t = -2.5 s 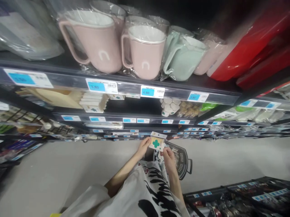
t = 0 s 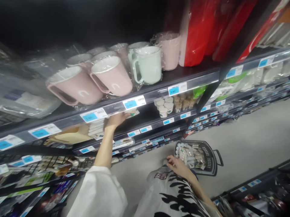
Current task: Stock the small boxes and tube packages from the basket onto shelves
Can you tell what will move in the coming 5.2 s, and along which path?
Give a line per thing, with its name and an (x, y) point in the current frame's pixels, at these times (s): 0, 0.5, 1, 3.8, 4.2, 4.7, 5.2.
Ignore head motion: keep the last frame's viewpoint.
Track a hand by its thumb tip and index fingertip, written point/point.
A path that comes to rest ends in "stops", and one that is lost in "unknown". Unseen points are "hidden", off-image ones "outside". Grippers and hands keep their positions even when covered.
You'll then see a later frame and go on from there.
small box with green cross: hidden hidden hidden (181, 151) (179, 152) (180, 160) (182, 171)
right hand: (168, 164)/(166, 160) (169, 166)/(167, 162) (168, 166)/(166, 162) (193, 185)/(200, 185) (193, 183)/(201, 185) (193, 184)/(201, 185) (193, 187)/(200, 189)

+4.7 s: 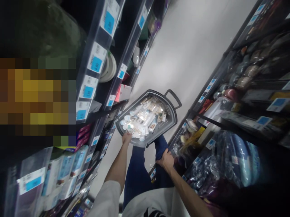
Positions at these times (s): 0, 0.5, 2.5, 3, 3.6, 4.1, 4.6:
small box with green cross: (135, 142) (140, 161) outside outside outside outside outside

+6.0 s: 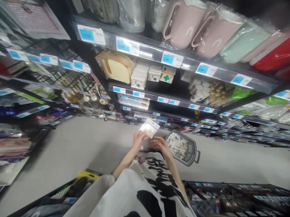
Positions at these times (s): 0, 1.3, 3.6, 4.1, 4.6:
small box with green cross: (149, 128) (163, 141) (171, 78) (171, 79) (169, 80)
left hand: (146, 131)/(146, 129) (161, 137)/(161, 139) (167, 81)/(174, 76) (166, 82)/(173, 76) (178, 96)/(177, 96)
right hand: (155, 140)/(154, 137) (160, 141)/(159, 141) unknown

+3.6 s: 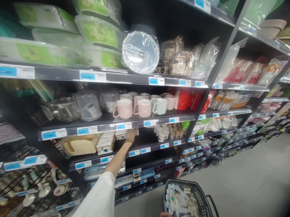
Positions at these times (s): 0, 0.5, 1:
left hand: (133, 134)/(138, 128) (132, 135)/(137, 129) (145, 144)/(145, 143)

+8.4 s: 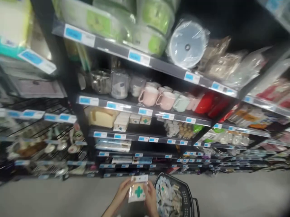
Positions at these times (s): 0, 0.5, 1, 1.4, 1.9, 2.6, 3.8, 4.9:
small box with green cross: (138, 189) (137, 193) (135, 192) (136, 193) (136, 195) (139, 189) (139, 189) (131, 192)
left hand: (135, 183)/(134, 184) (134, 181)/(135, 185) (132, 181)/(133, 184) (132, 182)/(133, 185) (133, 183)/(133, 186) (136, 200)/(139, 186) (132, 187)/(134, 186) (129, 184)/(129, 186)
right hand: (142, 186)/(141, 184) (143, 188)/(143, 188) (140, 188)/(140, 187) (141, 189)/(142, 188) (142, 191)/(142, 189) (143, 193)/(140, 188) (148, 195)/(146, 197) (147, 193)/(144, 197)

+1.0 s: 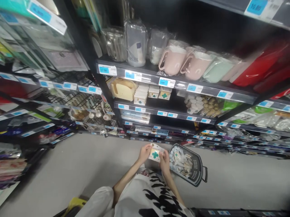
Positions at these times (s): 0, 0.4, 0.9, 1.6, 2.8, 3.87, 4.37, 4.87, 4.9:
small box with green cross: (156, 153) (157, 154) (157, 155) (159, 152) (159, 152) (153, 153) (144, 153) (152, 159) (153, 158)
left hand: (153, 146)/(154, 147) (153, 147)/(154, 149) (154, 147)/(154, 149) (157, 158)/(159, 150) (154, 150)/(155, 149) (151, 147)/(151, 149) (150, 153)/(149, 155) (155, 156)/(157, 157) (155, 155)/(157, 157)
right hand: (160, 151)/(160, 151) (161, 153)/(161, 152) (161, 154)/(161, 152) (163, 155)/(160, 152) (167, 158)/(165, 159) (166, 156)/(163, 158) (162, 158)/(159, 156) unknown

